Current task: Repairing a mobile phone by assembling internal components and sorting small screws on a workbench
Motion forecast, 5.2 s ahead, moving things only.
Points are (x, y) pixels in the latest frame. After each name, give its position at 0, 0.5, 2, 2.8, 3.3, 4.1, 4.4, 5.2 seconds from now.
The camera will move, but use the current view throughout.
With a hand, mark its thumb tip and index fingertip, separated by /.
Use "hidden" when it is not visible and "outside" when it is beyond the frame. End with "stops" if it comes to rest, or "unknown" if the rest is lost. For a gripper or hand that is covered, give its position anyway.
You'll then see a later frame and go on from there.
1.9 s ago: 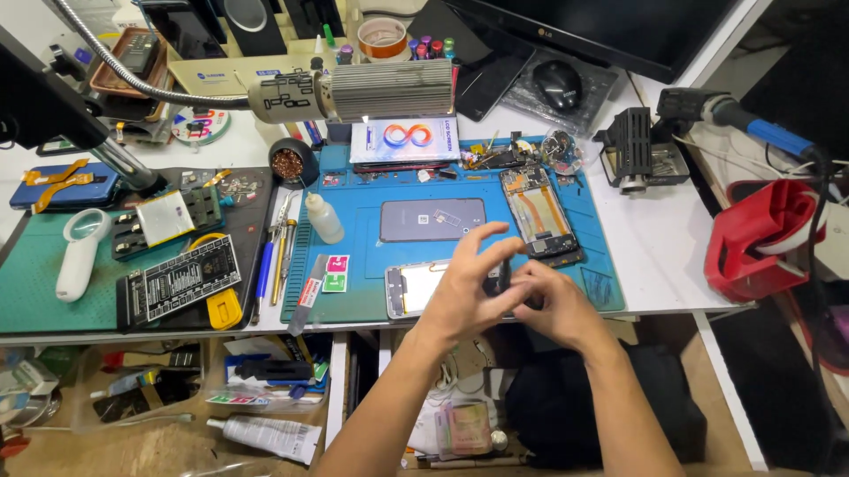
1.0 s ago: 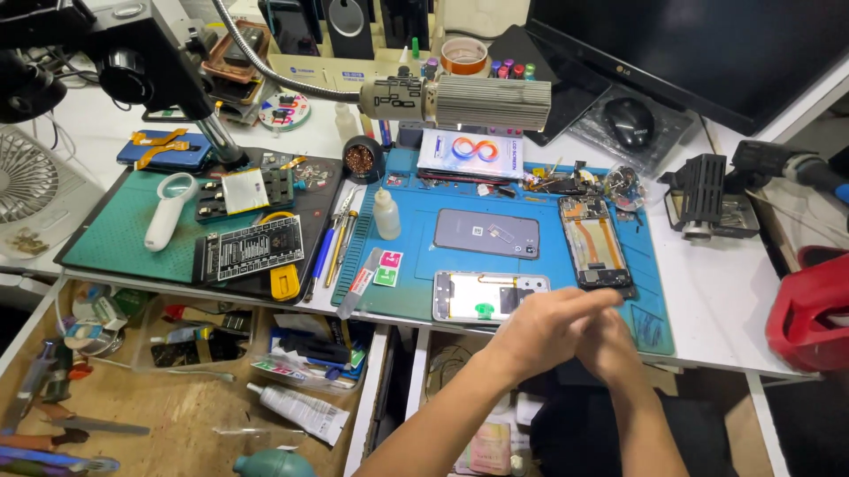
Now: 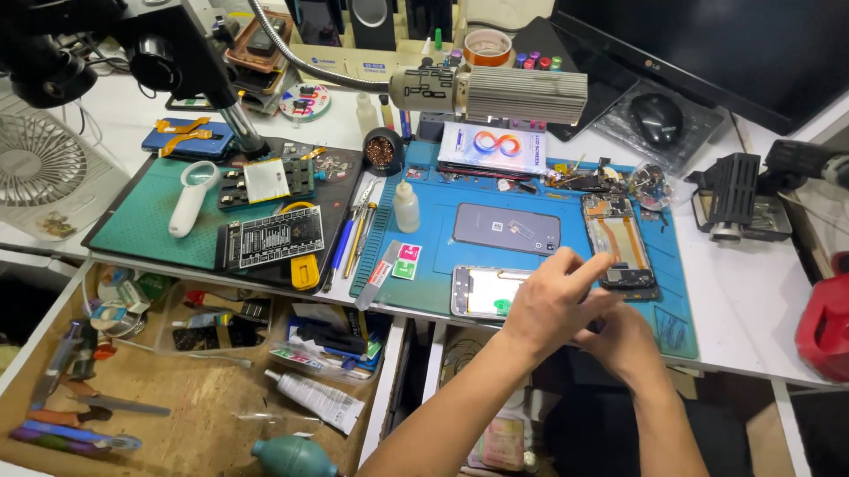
opened silver phone body: (495, 291) (495, 291) (495, 291) (495, 291) (520, 296) (517, 296) (514, 297) (516, 289)
dark precision screwdriver: hidden hidden (532, 246) (430, 262) (420, 275) stops
left hand: (610, 294)/(613, 261) (602, 289)/(616, 274) (545, 263)/(535, 220) (434, 262)/(441, 250) (485, 326)/(498, 246) (483, 329)/(502, 263) (485, 327)/(500, 262) (480, 325)/(491, 256)
right hand: (565, 333)/(580, 326) (568, 335)/(590, 328) (571, 323)/(571, 304) (601, 303)/(586, 296) (602, 301)/(586, 293) (584, 306)/(575, 297) (582, 311)/(573, 293) (576, 317)/(571, 279)

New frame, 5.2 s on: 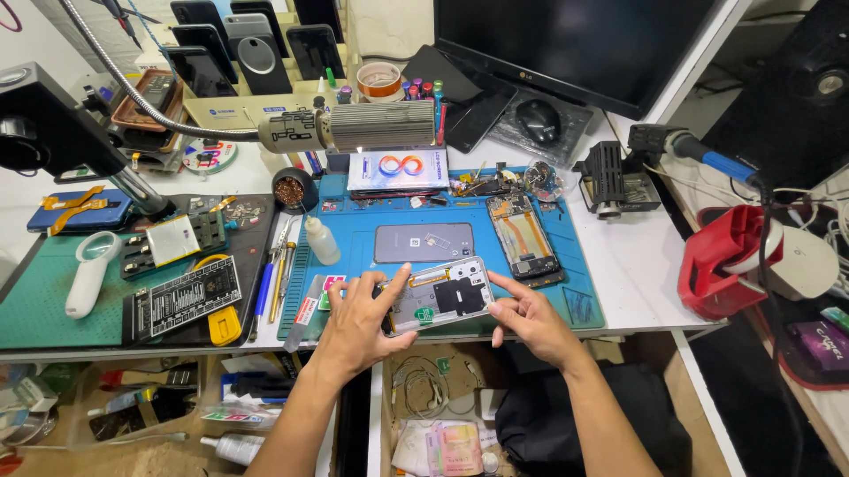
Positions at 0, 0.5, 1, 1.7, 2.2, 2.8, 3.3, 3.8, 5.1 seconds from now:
opened silver phone body: (439, 295) (527, 261) (541, 259) (541, 259) (545, 260) (522, 267) (512, 272) (506, 276) (474, 302)
gray phone back cover: (423, 242) (423, 242) (432, 240) (426, 230) (417, 155) (412, 242) (409, 241) (399, 239) (399, 239)
left hand: (411, 337)/(407, 269) (494, 321)/(434, 260) (416, 264)/(441, 226) (426, 233)/(435, 226) (405, 158)/(415, 151) (419, 255)/(438, 232) (425, 263)/(436, 236) (422, 245)/(435, 221) (473, 251)/(462, 237)
right hand: (494, 310)/(485, 276) (515, 283)/(506, 263) (531, 272)/(536, 258) (530, 271)/(535, 256) (537, 269)/(541, 256) (505, 288)/(506, 287) (497, 296)/(500, 297) (496, 301)/(497, 305) (464, 318)/(457, 313)

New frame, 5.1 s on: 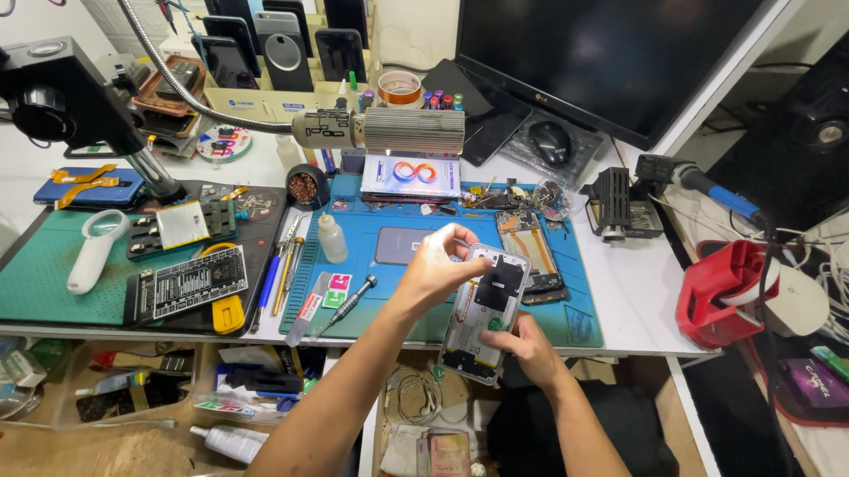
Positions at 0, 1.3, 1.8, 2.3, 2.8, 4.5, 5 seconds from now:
opened silver phone body: (486, 314) (490, 297) (457, 311) stops
magnet covered in small screws: (548, 196) (548, 196) (548, 196) (548, 196) (548, 196) hidden (572, 188)
left hand: (488, 264)/(477, 250) (478, 347)/(450, 264) (423, 347)/(453, 261) (433, 369)/(447, 279) (496, 376)/(511, 379) (567, 183)/(564, 174) (583, 181)/(570, 170)
right hand: (474, 329)/(467, 324) (480, 319)/(464, 299) (449, 391)/(439, 394) (444, 385)/(440, 387) (459, 364)/(452, 373) unknown

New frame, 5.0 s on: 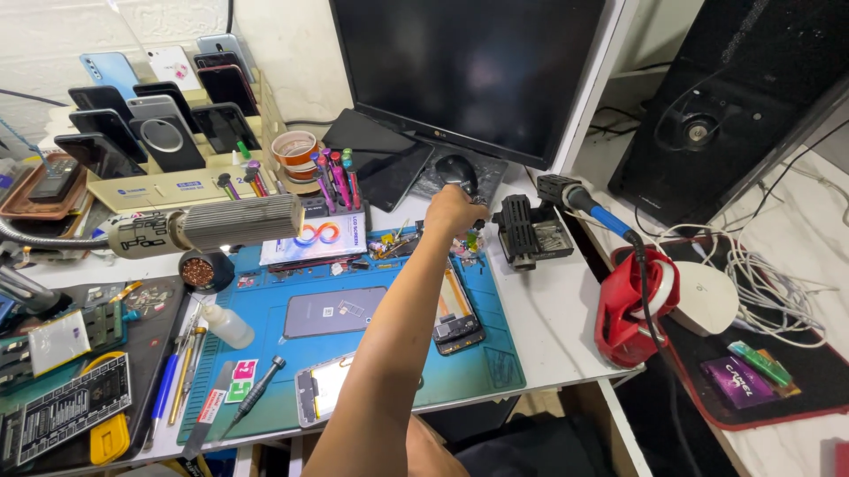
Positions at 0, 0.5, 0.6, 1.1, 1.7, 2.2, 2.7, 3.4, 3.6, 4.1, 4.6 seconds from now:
magnet covered in small screws: (478, 223) (472, 206) (493, 202) (380, 431) (378, 432) (378, 442) (378, 439) (364, 433) (362, 433) (359, 432) (351, 423)
left hand: (483, 216)/(472, 205) (477, 205)/(466, 190) (494, 218)/(488, 201) (378, 440)/(369, 430) (379, 471)/(335, 435) (376, 446)/(366, 440) (378, 450)/(365, 438) (359, 444)/(349, 438) (355, 445)/(346, 446) (356, 446)/(341, 443) (361, 447)/(348, 408)

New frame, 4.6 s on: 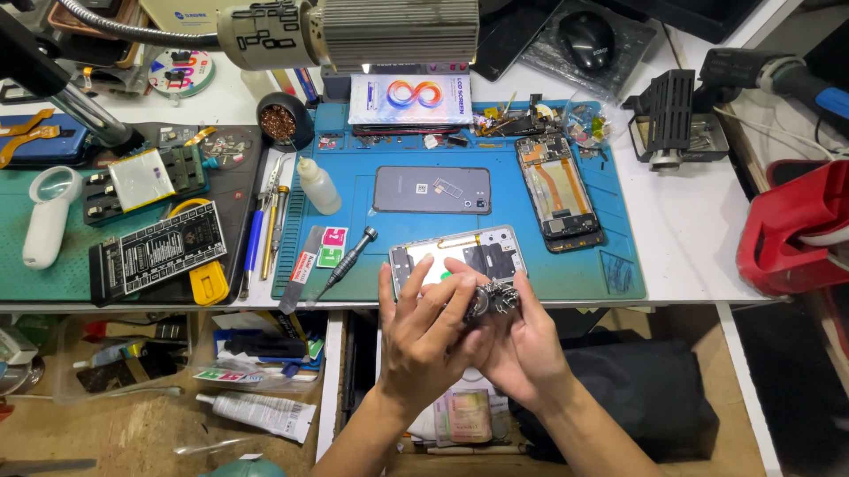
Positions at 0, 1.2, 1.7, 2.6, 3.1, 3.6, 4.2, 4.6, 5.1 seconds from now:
magnet covered in small screws: (492, 299) (487, 306) (508, 289) (504, 292) (491, 300) (491, 306) (497, 305) (506, 303) (512, 296)
left hand: (482, 326)/(471, 285) (487, 330)/(458, 291) (475, 312)/(471, 306) (474, 305)/(474, 302) (466, 299)/(464, 297) (472, 296)/(468, 300) (473, 286)/(488, 287) (469, 289)/(461, 300) (371, 296)/(363, 293)
right hand: (518, 269)/(447, 262) (516, 272)/(449, 273) (548, 267)/(495, 267) (545, 273)/(494, 270) (510, 281)/(481, 277) (495, 293)/(476, 283) (484, 297)/(480, 286) (482, 298)/(492, 286) (491, 294)/(496, 284)

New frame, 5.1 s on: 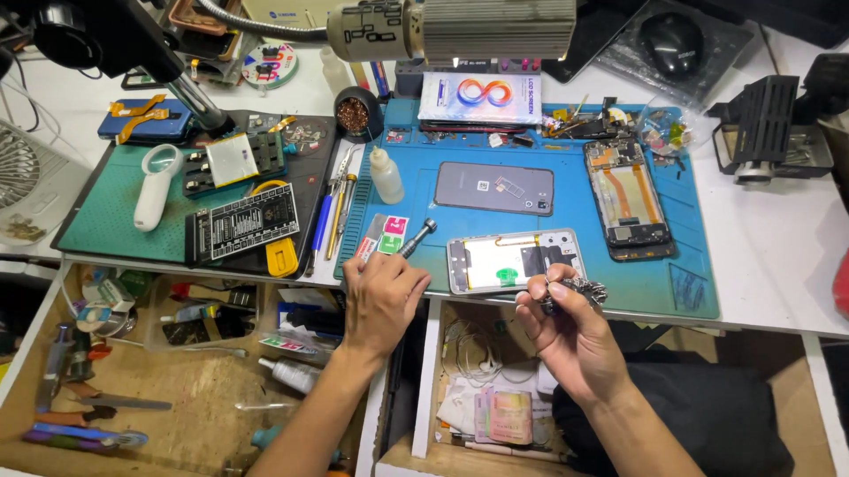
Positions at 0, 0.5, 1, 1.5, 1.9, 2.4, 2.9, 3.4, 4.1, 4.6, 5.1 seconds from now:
magnet covered in small screws: (573, 293) (558, 290) (561, 285) (560, 300) (558, 304) (556, 313) (546, 324) (550, 325) (553, 334) (557, 344) (560, 347)
left hand: (428, 280)/(422, 277) (407, 297)/(415, 273) (537, 325)/(527, 300) (536, 310)/(539, 298) (532, 322)/(536, 305) (553, 349)/(533, 293) (546, 354)/(545, 308) (547, 326)/(542, 321) (550, 359)/(522, 320) (548, 370)/(524, 336) (558, 379)/(538, 344)
right hand: (552, 289)/(557, 280) (579, 278)/(551, 274) (595, 270)/(541, 265) (593, 280)/(546, 279) (592, 284)/(541, 280) (585, 287)/(537, 285) (572, 300)/(520, 255) (566, 282)/(515, 274) (561, 304)/(509, 271) (620, 280)/(510, 267) (616, 277)/(512, 267)

